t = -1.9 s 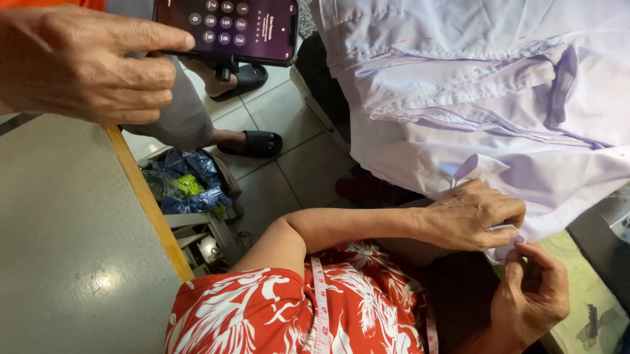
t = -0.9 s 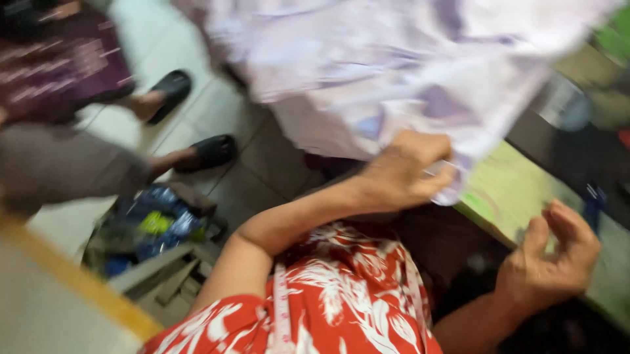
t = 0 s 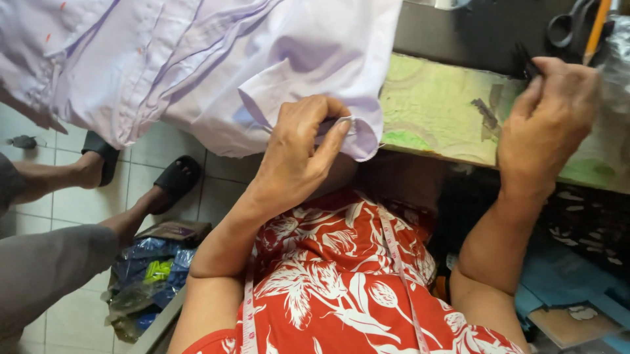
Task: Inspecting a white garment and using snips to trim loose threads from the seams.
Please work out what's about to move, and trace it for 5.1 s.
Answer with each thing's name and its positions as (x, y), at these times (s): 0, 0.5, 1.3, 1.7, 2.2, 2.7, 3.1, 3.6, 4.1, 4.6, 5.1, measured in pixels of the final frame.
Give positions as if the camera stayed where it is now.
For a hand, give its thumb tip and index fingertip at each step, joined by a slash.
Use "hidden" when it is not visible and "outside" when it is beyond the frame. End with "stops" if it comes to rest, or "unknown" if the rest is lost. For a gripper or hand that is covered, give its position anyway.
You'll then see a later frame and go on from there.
white shirt: (300, 69) (290, 71) (288, 72) (288, 73) (292, 73) (287, 73) (286, 75) (285, 75) (281, 78) stops
blue thread snips: (530, 67) (419, 147) (366, 131) (364, 129) (393, 144) (407, 117) (395, 117) (386, 139) (425, 128) (374, 143) (382, 148)
left hand: (345, 124)/(343, 126) (343, 123)/(339, 126) (342, 124)/(338, 128) (342, 125)/(340, 126) (342, 129)/(338, 133) (343, 136)/(337, 134) (336, 134)/(334, 131) (330, 125)/(332, 126) (329, 126)/(329, 130) stops
right hand: (540, 86)/(539, 64) (406, 152)/(408, 140) (363, 133)/(364, 126) (360, 135)/(364, 122) (373, 138)/(381, 131) (367, 127)/(389, 118) (362, 119)/(378, 110) (350, 125)/(353, 124) (394, 112)/(401, 119) (346, 128)/(353, 129) (344, 132)/(352, 137)

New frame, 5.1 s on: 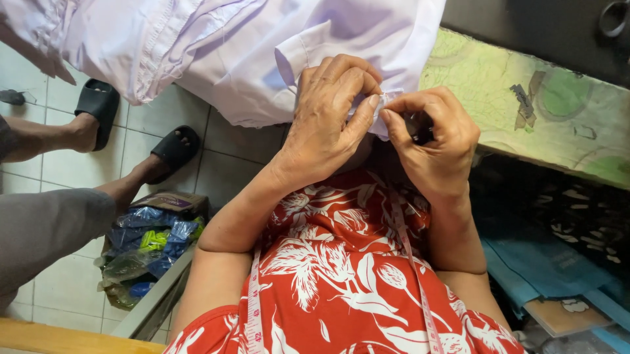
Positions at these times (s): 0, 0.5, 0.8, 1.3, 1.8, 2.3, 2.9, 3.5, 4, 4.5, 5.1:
white shirt: (330, 41) (333, 40) (331, 39) (329, 44) (334, 44) (331, 45) (328, 49) (329, 56) stops
blue thread snips: (421, 126) (428, 124) (431, 120) (444, 120) (437, 135) (534, 144) (441, 149) (440, 141) (434, 137) (459, 119) (432, 135)
left hand: (373, 96)/(373, 101) (376, 96)/(375, 101) (375, 99)/(375, 101) (384, 114)/(376, 111) (382, 109)/(381, 107) (379, 114)/(375, 110) (380, 129)/(371, 130) (390, 143)/(382, 150) (392, 163)/(383, 159) (388, 160)/(393, 149) (386, 170)/(389, 151)
right hand: (385, 105)/(395, 110) (389, 100)/(400, 100) (406, 99)/(411, 105) (400, 109)/(412, 105) (394, 112)/(406, 107) (466, 130)/(470, 138) (403, 123)/(408, 123) (395, 131)/(398, 111) (395, 122)/(403, 128) (422, 112)/(424, 113) (401, 123)/(408, 125)

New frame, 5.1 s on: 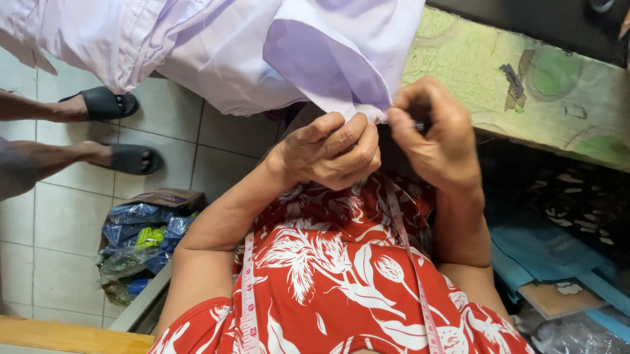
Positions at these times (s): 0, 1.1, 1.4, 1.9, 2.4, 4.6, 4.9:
white shirt: (315, 44) (314, 26) outside outside (317, 31) outside outside
blue thread snips: (421, 120) (527, 35) (522, 65) (522, 65) (522, 65) hidden hidden
left hand: (374, 156)/(379, 137) (339, 107)/(356, 100) (347, 85)/(355, 68) outside outside (353, 26)/outside (362, 19)/outside
right hand: (391, 110)/(397, 112) (519, 55)/(533, 26) (438, 90)/(474, 63) outside (344, 75)/(352, 62) unknown

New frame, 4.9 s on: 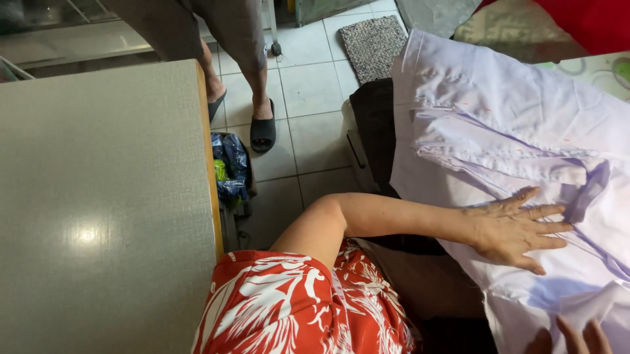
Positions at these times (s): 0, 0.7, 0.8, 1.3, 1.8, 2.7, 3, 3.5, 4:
left hand: (545, 273)/(568, 244) (544, 281)/(568, 249) (544, 278)/(568, 246) (545, 272)/(566, 242) (544, 269)/(559, 239) (551, 241)/(561, 227) (552, 243)/(562, 228) stops

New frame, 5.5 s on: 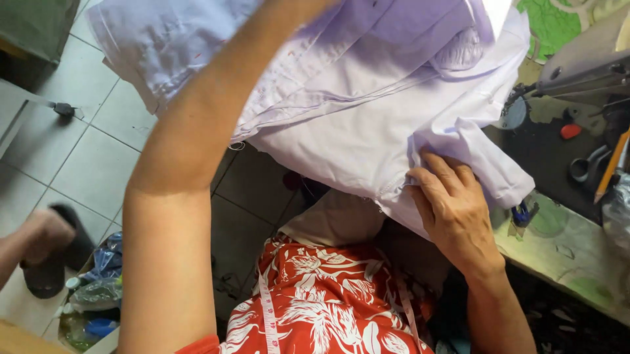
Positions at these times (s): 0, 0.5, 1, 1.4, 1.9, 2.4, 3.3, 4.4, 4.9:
white shirt: (394, 108) (373, 75) (400, 102) (413, 96) (423, 139) (432, 152) (431, 165) (415, 158) (426, 149)
right hand: (412, 181)/(411, 169) (429, 99)/(429, 88) (462, 34)/(465, 28) (545, 110)/(529, 102) (392, 219)/(389, 205) (414, 211)/(414, 202) (556, 241)/(559, 221) (482, 237)/(468, 241) (536, 245)/(549, 239)

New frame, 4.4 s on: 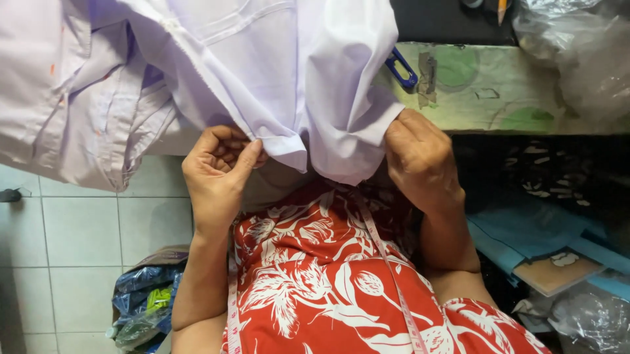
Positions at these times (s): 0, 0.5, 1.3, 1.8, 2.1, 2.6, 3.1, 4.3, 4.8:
white shirt: (285, 74) (271, 60) (280, 69) (293, 60) (291, 64) (295, 71) (290, 84) (303, 80) (298, 68)
small dark metal clip: (431, 74) (431, 74) (431, 74) (431, 74) (431, 74) hidden hidden (339, 99) (298, 97)
left hand: (256, 142)/(243, 134) (246, 155)/(243, 155) (246, 158)/(240, 160) (244, 153)/(238, 157) (243, 155)/(236, 158) (249, 150)/(243, 129) (255, 159)/(239, 137) (278, 119)/(275, 125) (272, 112)/(264, 103)
right hand: (382, 124)/(373, 135) (455, 101)/(463, 88) (437, 122)/(438, 113) (436, 109)/(438, 90) (455, 110)/(469, 92) (440, 132)/(452, 112) (460, 125)/(456, 128) (336, 105)/(336, 104) (294, 98)/(297, 99)

